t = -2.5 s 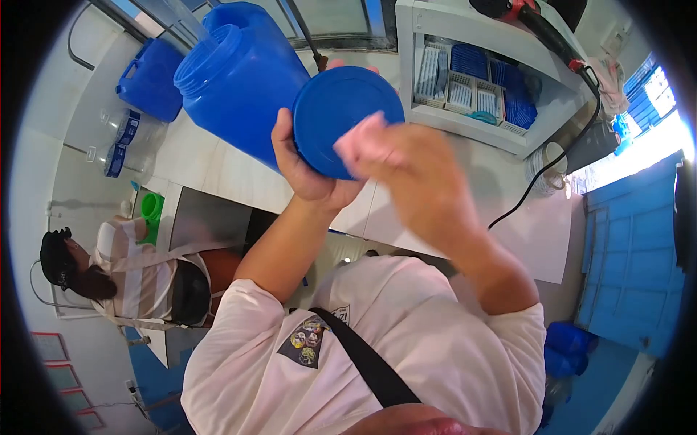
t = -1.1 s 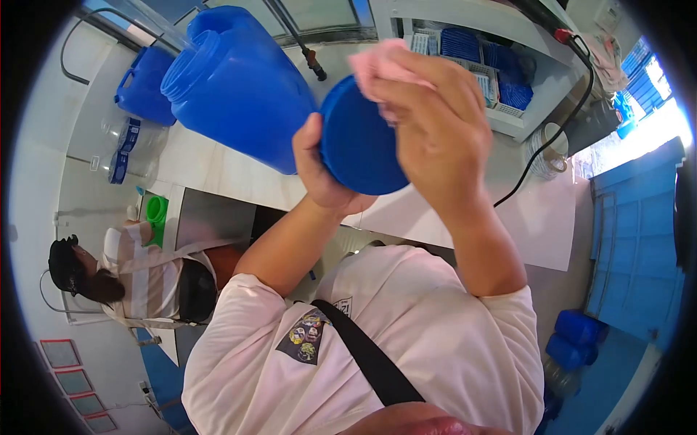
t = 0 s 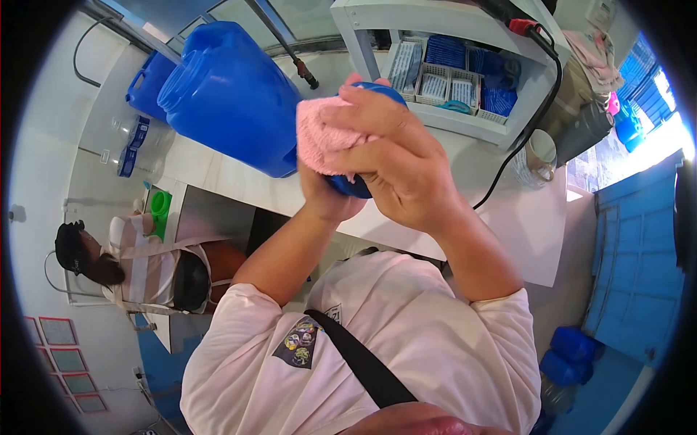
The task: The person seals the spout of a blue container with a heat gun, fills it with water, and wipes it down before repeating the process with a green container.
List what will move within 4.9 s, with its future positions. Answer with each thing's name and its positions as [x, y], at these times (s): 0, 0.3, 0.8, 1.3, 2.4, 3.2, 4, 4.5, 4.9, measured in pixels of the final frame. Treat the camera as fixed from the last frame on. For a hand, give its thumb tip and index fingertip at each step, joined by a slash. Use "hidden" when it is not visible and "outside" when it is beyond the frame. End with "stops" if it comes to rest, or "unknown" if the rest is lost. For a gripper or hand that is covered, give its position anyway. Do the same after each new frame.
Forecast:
round blue lid: [355, 141] [323, 126] [267, 172] [205, 168] [325, 154] [290, 163] stops
pink cloth: [327, 135] [337, 161] [318, 58] hidden outside [263, 14] [246, 157] [271, 159] [216, 116]
left hand: [305, 137]/[360, 92] [256, 140]/[304, 75] [216, 179]/[258, 121] [183, 186]/[209, 147] [333, 186]/[321, 150] [201, 35]/[202, 36] [178, 38]/[182, 49] [204, 37]/[194, 46] [192, 28]/[192, 41]
right hand: [361, 140]/[349, 146] [361, 185]/[346, 183] [326, 72]/[312, 66] [283, 7]/outside [283, 46]/[281, 33] [245, 12]/[250, 7] [241, 177]/[230, 171] [265, 176]/[255, 172] [220, 144]/[203, 141]

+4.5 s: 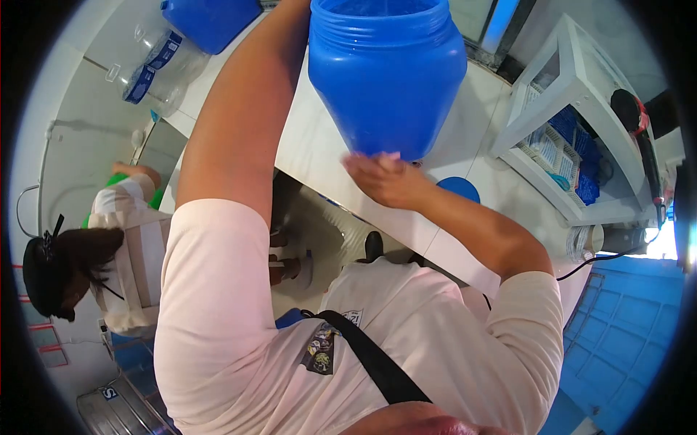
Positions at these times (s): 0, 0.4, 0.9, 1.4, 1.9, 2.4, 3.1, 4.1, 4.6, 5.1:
pink cloth: [383, 160] [376, 89] [412, 49] [438, 134] [442, 61] outside [451, 48] [476, 50] [394, 49] [383, 159]
right hand: [375, 181]/[360, 171] [377, 140]/[355, 124] [409, 77]/[400, 59] [445, 124]/[448, 94] [453, 91]/[436, 79] [461, 23]/[448, 6] [456, 53]/[449, 45] [473, 77]/[467, 50] [377, 90]/[376, 58] [401, 174]/[378, 157]

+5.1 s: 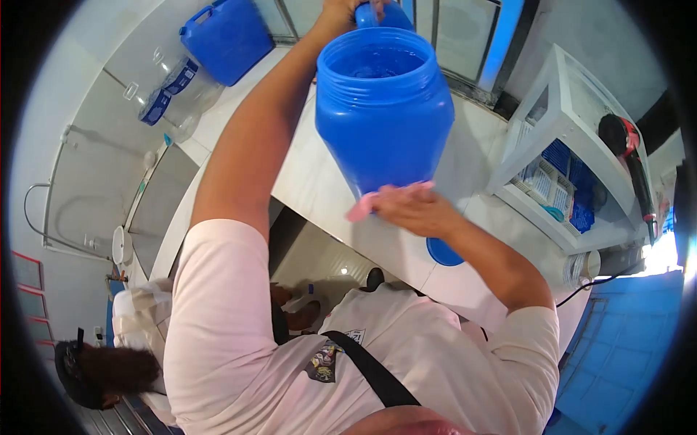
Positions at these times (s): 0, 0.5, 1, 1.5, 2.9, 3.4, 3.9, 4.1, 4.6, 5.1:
round blue lid: [445, 249] [445, 249] [445, 249] [445, 249] [445, 249] [463, 243] [537, 142] [370, 49] [371, 60] [380, 60]
pink cloth: [383, 198] [465, 97] [452, 91] hidden [658, 235] [658, 226] [658, 226] [658, 226] hidden hidden
left hand: [374, 2]/[369, 5] [385, 24]/[376, 12] [378, 5]/[373, 10] [380, 17]/[375, 8] [343, 77]/[347, 64] [462, 264]/[475, 213] [539, 199]/[572, 97] [436, 67]/outside [449, 77]/[393, 31] [474, 78]/[402, 30]
right hand: [399, 211]/[379, 196] [457, 128]/[453, 111] [452, 116]/[447, 93] [443, 128]/[439, 118] unknown

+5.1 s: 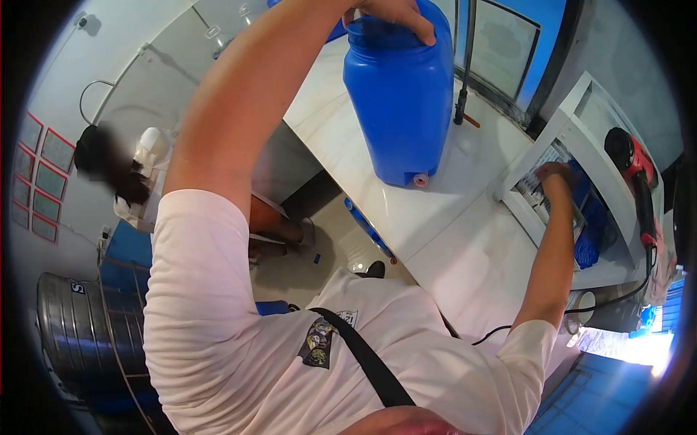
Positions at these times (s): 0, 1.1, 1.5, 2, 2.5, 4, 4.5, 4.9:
round blue lid: [386, 32] [394, 37] [400, 30] stops
printed clear plastic seal band: hidden [526, 204] [456, 177] [405, 114] [385, 17] [389, 45] stops
red and black heat gun: [633, 161] [633, 161] [633, 161] [633, 161] [633, 161] [633, 162] [675, 173] [597, 234]
left hand: [441, 42]/[414, 18] [424, 52]/[419, 13] [448, 222]/[494, 166] [345, 120]/[359, 105] [356, 11]/[355, 11] [399, 52]/[424, 2] [377, 67]/[434, 9] [368, 59]/[434, 11]
right hand: [538, 172]/[543, 173] [537, 213]/[544, 214] [481, 186]/[497, 180] [459, 149]/[482, 131] outside/[420, 9] [631, 189]/[640, 185] [652, 182]/[651, 177] [558, 278]/[578, 238]

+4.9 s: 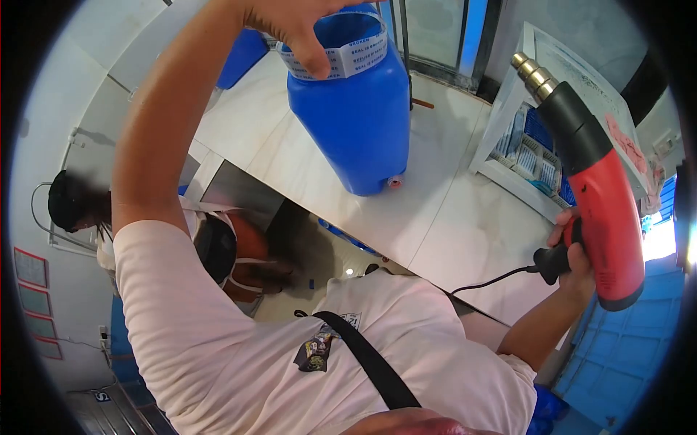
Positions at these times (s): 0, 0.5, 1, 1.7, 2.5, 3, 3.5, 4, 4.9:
red and black heat gun: [597, 190] [559, 198] [547, 194] [515, 185] [519, 174] [533, 143] [555, 103] [551, 138] [548, 145]
left hand: [323, 79]/[376, 4] [329, 77]/[376, 21] [328, 80]/[379, 21] [328, 79]/[379, 21] [330, 77]/[378, 17] [326, 66]/[386, 2] [343, 66]/[380, 5] [371, 13]/outside outside
right hand: [577, 246]/[581, 200] [536, 240]/[538, 212] [535, 233]/[534, 213] [487, 235]/[488, 215] [497, 223]/[495, 194] [513, 203]/[505, 181] [557, 162]/[539, 126] [544, 214]/[533, 179] [531, 221]/[524, 198]

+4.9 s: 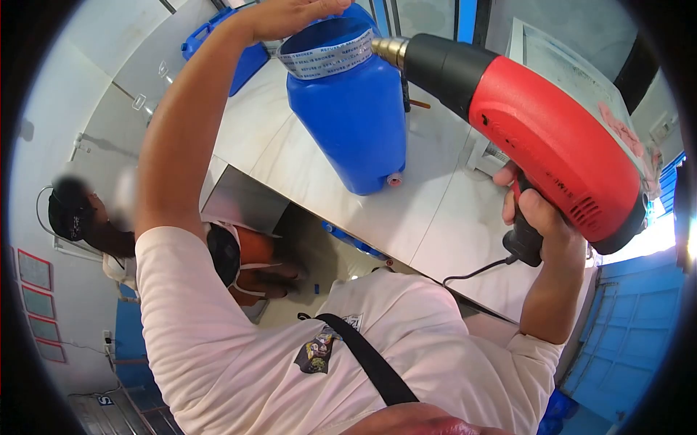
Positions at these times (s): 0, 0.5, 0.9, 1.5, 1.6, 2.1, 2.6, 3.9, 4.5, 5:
red and black heat gun: [530, 122] [541, 114] [511, 131] [512, 114] [510, 105] [520, 124] [543, 121] [498, 141] [493, 137] [487, 174]
left hand: [348, 1]/[341, 1] [343, 4]/[340, 7] outside outside/[330, 4] outside/[333, 5] [342, 3]/[342, 5] [334, 5]/[334, 5] outside outside/[311, 4] [298, 2]/[300, 12]
right hand: [521, 196]/[512, 175] [534, 182]/[524, 160] [510, 199]/[507, 165] [510, 193]/[505, 154] [510, 193]/[502, 155] [524, 195]/[512, 174] [544, 184]/[526, 170] [511, 190]/[497, 168] [491, 193]/[492, 169] [492, 223]/[491, 200]

